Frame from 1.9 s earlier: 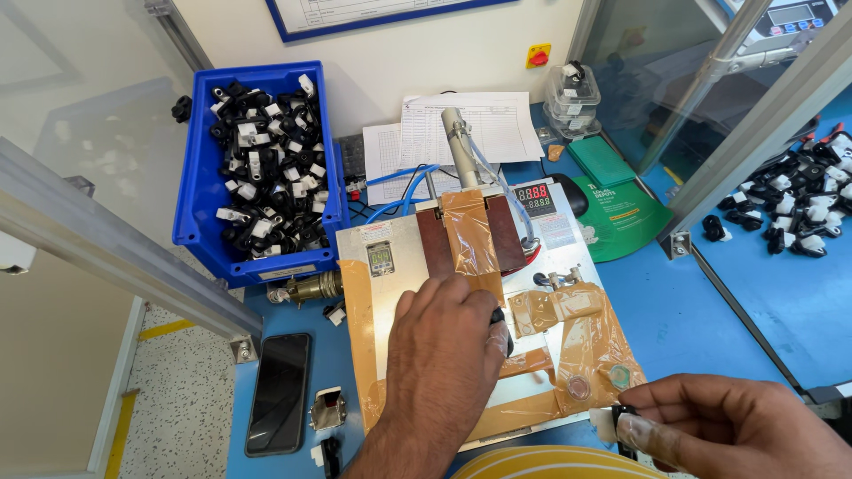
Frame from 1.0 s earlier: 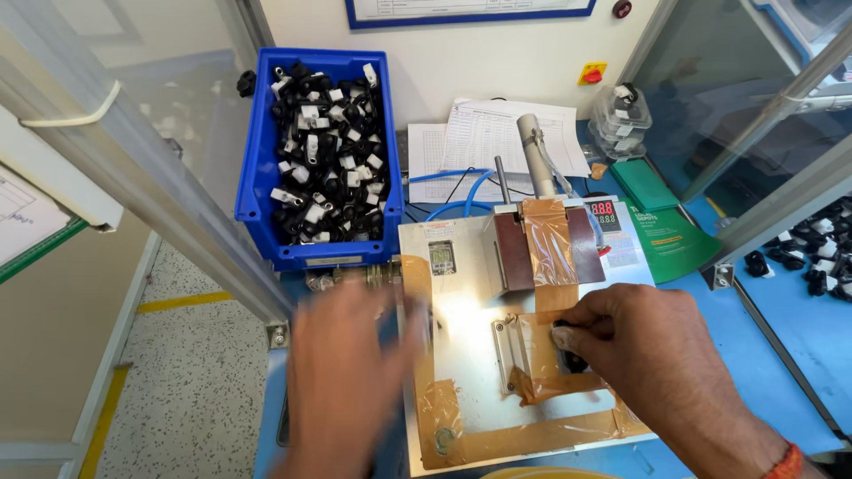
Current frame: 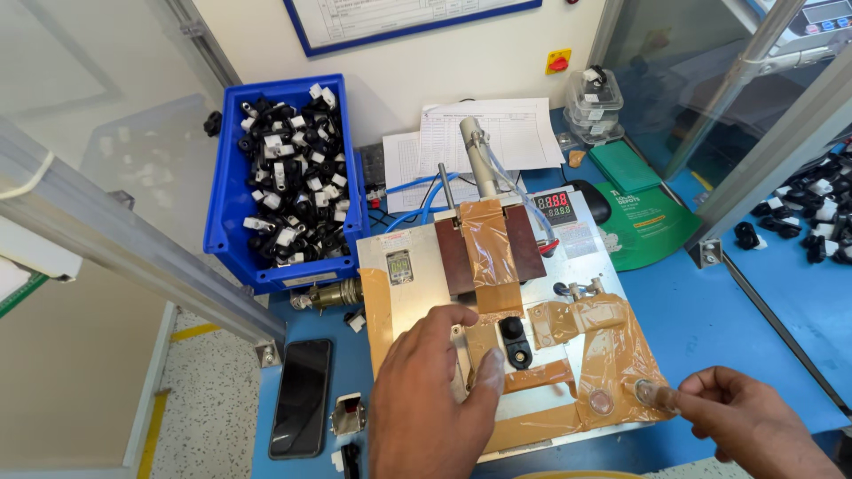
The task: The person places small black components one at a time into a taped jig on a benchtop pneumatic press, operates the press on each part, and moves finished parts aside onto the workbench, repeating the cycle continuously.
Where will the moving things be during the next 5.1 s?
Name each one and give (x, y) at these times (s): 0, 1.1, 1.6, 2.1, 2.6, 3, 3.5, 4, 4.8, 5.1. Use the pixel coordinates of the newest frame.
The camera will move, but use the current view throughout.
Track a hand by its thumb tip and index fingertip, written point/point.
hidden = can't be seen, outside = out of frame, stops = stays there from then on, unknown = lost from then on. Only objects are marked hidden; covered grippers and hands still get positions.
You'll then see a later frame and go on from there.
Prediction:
black and white plastic component: (514, 342) (514, 342) (514, 342) (514, 342) (514, 342) (514, 342) (514, 342) (514, 342) (519, 341) (531, 342)
black and white plastic component: hidden hidden hidden hidden (709, 389) (709, 396) (711, 364) (646, 434) stops
left hand: (495, 358)/(465, 314) (499, 334)/(452, 335) (486, 341)/(450, 335) (487, 342)/(444, 340) (511, 330)/(467, 324) (516, 339)/(480, 332) (506, 340)/(475, 320) (520, 347)/(506, 336) (513, 349)/(499, 340) (524, 353)/(510, 342)
right hand: (661, 392)/(694, 406) (678, 377)/(690, 378) (732, 322)/(739, 316) (711, 308)/(721, 297) (726, 378)/(692, 372) (685, 382)/(689, 379) (673, 374)/(701, 350) (664, 447)/(667, 422) (645, 432)/(636, 379) outside/(636, 403)

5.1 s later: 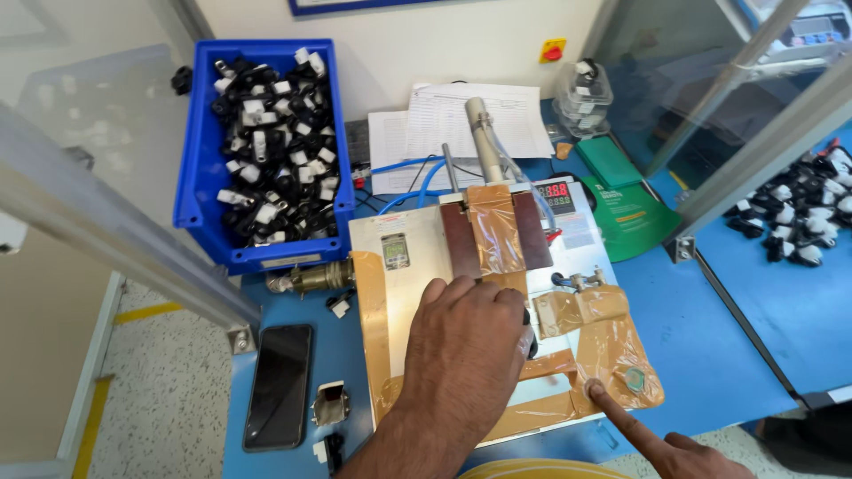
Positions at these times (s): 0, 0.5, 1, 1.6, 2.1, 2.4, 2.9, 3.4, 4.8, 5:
black and white plastic component: (528, 333) (483, 232) (267, 230) hidden hidden hidden hidden hidden hidden hidden
black and white plastic component: (628, 424) (624, 429) (542, 349) (515, 333) stops
left hand: (518, 343)/(505, 331) (467, 228)/(454, 211) (290, 244)/(266, 246) (415, 434)/(371, 425) (419, 407)/(377, 379) (425, 362)/(388, 334) (463, 363)/(428, 334) (512, 318)/(476, 281) (472, 327)/(429, 306) (467, 326)/(425, 305)
right hand: (627, 463)/(607, 389) (615, 430)/(613, 373) (553, 350)/(563, 331) (518, 326)/(528, 307) (511, 326)/(523, 310) (524, 333)/(532, 314) (641, 376)/(661, 392) (617, 384)/(648, 378) (692, 300)/(704, 309) (698, 280)/(703, 284)

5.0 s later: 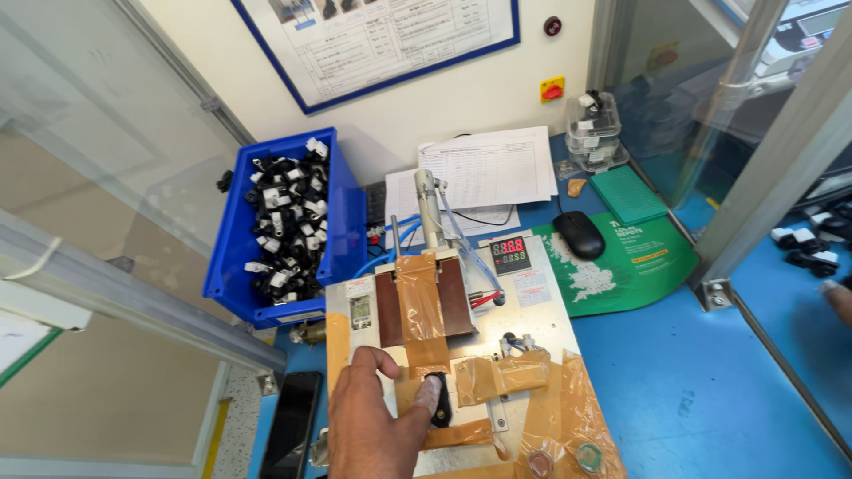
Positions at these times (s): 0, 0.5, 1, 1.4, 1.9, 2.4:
black and white plastic component: (438, 399) (438, 399) (438, 399) (438, 399) (438, 399) (457, 407)
black and white plastic component: hidden (785, 370) (677, 450) (694, 430) (710, 448) (597, 478)
left hand: (434, 385)/(389, 364) (438, 385)/(396, 360) (451, 399)/(415, 369) (409, 409)/(383, 380) (453, 398)/(441, 366) (466, 399)/(455, 384)
right hand: (775, 326)/(790, 330) (773, 378)/(754, 355) (639, 453)/(668, 445) (648, 449)/(686, 423) (680, 441)/(695, 418) outside/(620, 458)

